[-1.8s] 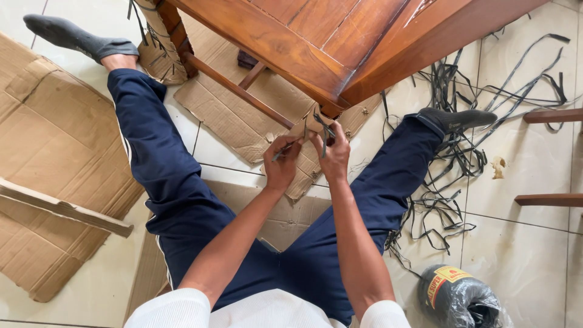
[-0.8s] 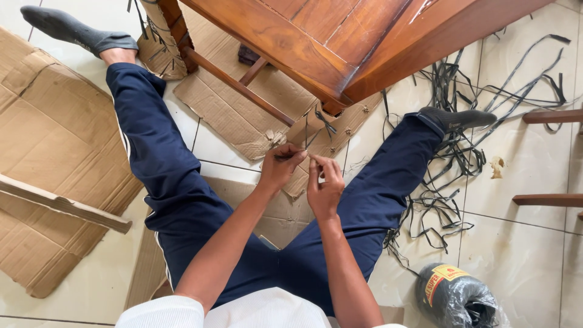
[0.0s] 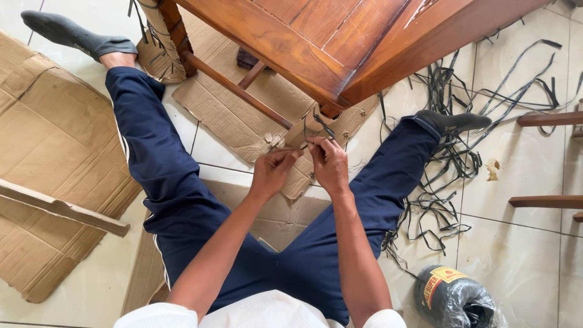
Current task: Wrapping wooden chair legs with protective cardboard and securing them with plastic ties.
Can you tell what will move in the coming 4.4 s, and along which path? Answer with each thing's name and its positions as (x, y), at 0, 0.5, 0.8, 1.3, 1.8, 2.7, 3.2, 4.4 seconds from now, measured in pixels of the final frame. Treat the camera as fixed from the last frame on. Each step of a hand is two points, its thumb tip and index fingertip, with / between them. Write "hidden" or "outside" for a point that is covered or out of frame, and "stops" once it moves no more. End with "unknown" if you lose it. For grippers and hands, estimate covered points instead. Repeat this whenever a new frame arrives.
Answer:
black plastic tie: (303, 144) (308, 139) (312, 139) (308, 133) (316, 139) stops
left hand: (295, 154)/(301, 151) (294, 130)/(302, 132) (306, 134)/(308, 140) (303, 146)/(308, 135) (309, 152)/(306, 150) (293, 147)/(297, 141) (294, 155)/(302, 146) (312, 134)/(309, 132)
right hand: (311, 144)/(311, 138) (312, 144)/(314, 143) (315, 144)/(317, 143) (312, 143)/(314, 141) (331, 136)/(332, 133) (330, 140)/(329, 139) (329, 140)/(329, 141) (314, 145)/(317, 141)

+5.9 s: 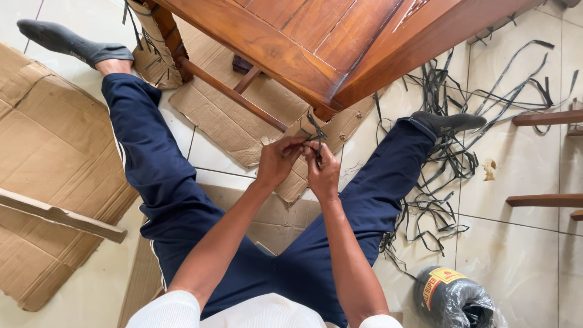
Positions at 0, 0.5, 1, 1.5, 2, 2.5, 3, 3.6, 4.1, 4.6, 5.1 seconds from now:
black plastic tie: hidden hidden hidden hidden hidden hidden hidden hidden hidden (407, 229) (419, 221)
left hand: (300, 149)/(302, 140) (293, 133)/(293, 130) (291, 138)/(289, 134) (281, 179)/(279, 176) (263, 196)/(262, 195) (262, 193)/(258, 194) (262, 194)/(259, 195) (263, 195)/(260, 195) (266, 195)/(263, 197) stops
right hand: (307, 148)/(307, 145) (320, 144)/(325, 144) (324, 149)/(327, 151) (303, 183)/(305, 184) (300, 190)/(302, 191) (382, 217)/(383, 217) (395, 253)/(398, 248) (415, 241)/(410, 240) (439, 260)/(436, 259) (409, 235)/(412, 234) (418, 223)/(420, 219)

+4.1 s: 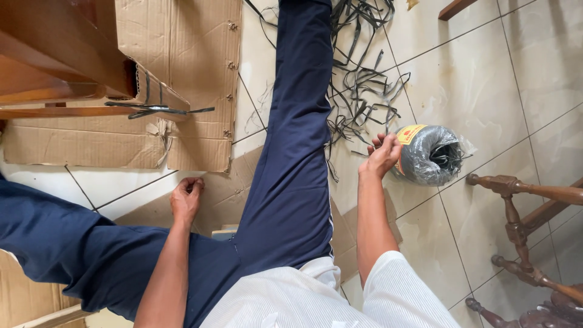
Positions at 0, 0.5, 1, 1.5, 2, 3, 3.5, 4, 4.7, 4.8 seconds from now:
black plastic tie: hidden (354, 119) (355, 111) (259, 93) (214, 71) (179, 116) (182, 133) (181, 138) (171, 139) (172, 136)
left hand: (199, 180)/(199, 181) (199, 180)/(199, 181) (201, 179)/(200, 179) (184, 173)/(184, 171) (119, 99)/(89, 75) (143, 131)/(147, 133) (170, 131)/(174, 130) (179, 133)/(184, 134) (179, 138)/(183, 137) (180, 139)/(184, 138)
right hand: (392, 134)/(390, 133) (359, 124)/(361, 120) (354, 114)/(355, 108) (262, 95)/(262, 89) (199, 43)/(194, 34) (201, 94)/(205, 96) (185, 138)/(189, 142) (180, 150)/(184, 153) (163, 136)/(167, 131) (160, 134)/(168, 129)

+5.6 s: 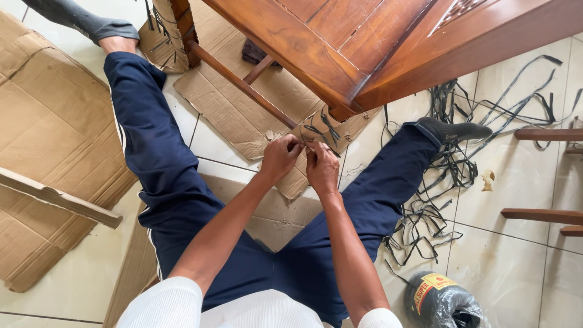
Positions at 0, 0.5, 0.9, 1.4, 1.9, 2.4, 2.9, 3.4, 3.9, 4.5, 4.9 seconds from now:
left hand: (302, 144)/(298, 145) (297, 135)/(301, 144) (292, 134)/(301, 142) (298, 150)/(301, 142) (300, 147)/(298, 145) (298, 147)/(297, 145) (305, 155)/(303, 150) (307, 143)/(305, 140) stops
right hand: (310, 150)/(309, 143) (309, 148)/(310, 145) (309, 145)/(311, 144) (308, 148)/(308, 145) (317, 146)/(319, 143) (319, 139)/(326, 138) (313, 149)/(312, 145) stops

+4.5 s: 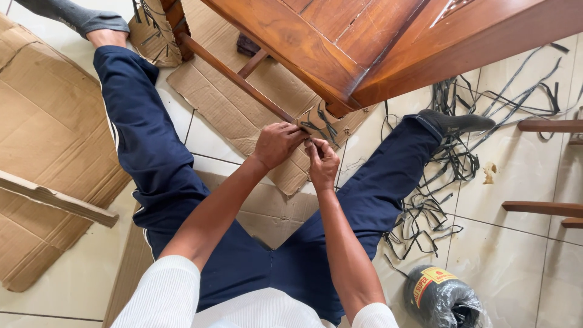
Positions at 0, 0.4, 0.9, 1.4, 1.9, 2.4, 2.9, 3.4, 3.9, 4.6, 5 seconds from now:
left hand: (304, 139)/(307, 134) (304, 139)/(306, 134) (305, 139)/(303, 135) (305, 137)/(304, 134) (304, 136)/(303, 133) (300, 137)/(299, 131) (299, 138)/(300, 132) (301, 139)/(299, 135) (298, 137)/(297, 132) (271, 176)/(270, 172) (260, 189)/(259, 185)
right hand: (310, 143)/(310, 140) (309, 144)/(310, 140) (314, 140)/(315, 139) (313, 139)/(314, 136) (308, 141)/(310, 136) (306, 142)/(308, 138) (307, 141)/(307, 137) (305, 142)/(308, 139) (310, 148)/(310, 147) (291, 181)/(292, 182) (285, 194)/(286, 194)

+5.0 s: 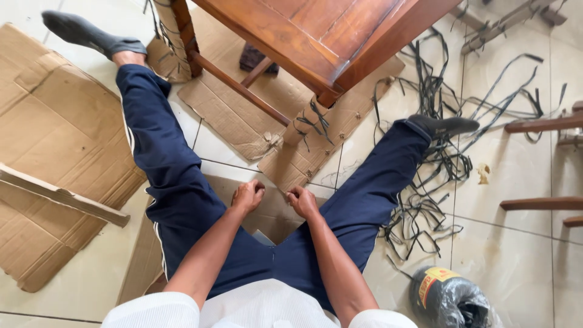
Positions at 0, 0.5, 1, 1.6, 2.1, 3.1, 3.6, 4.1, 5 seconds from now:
long black plastic tie: hidden hidden hidden hidden hidden (428, 233) (519, 239) (453, 282) (362, 219)
left hand: (264, 189)/(263, 187) (268, 203)/(267, 199) (283, 198)/(282, 196) (294, 188)/(293, 189) (302, 200)/(300, 199) (307, 201)/(306, 199) (317, 194)/(316, 193) (300, 178)/(302, 181) (405, 168)/(396, 183)
right hand: (288, 193)/(289, 195) (286, 197)/(287, 199) (285, 198)/(286, 199) (306, 184)/(306, 184) (390, 231)/(390, 228) (436, 232)/(436, 230) (528, 263)/(531, 259) (463, 288)/(457, 284) (349, 289)/(347, 289)

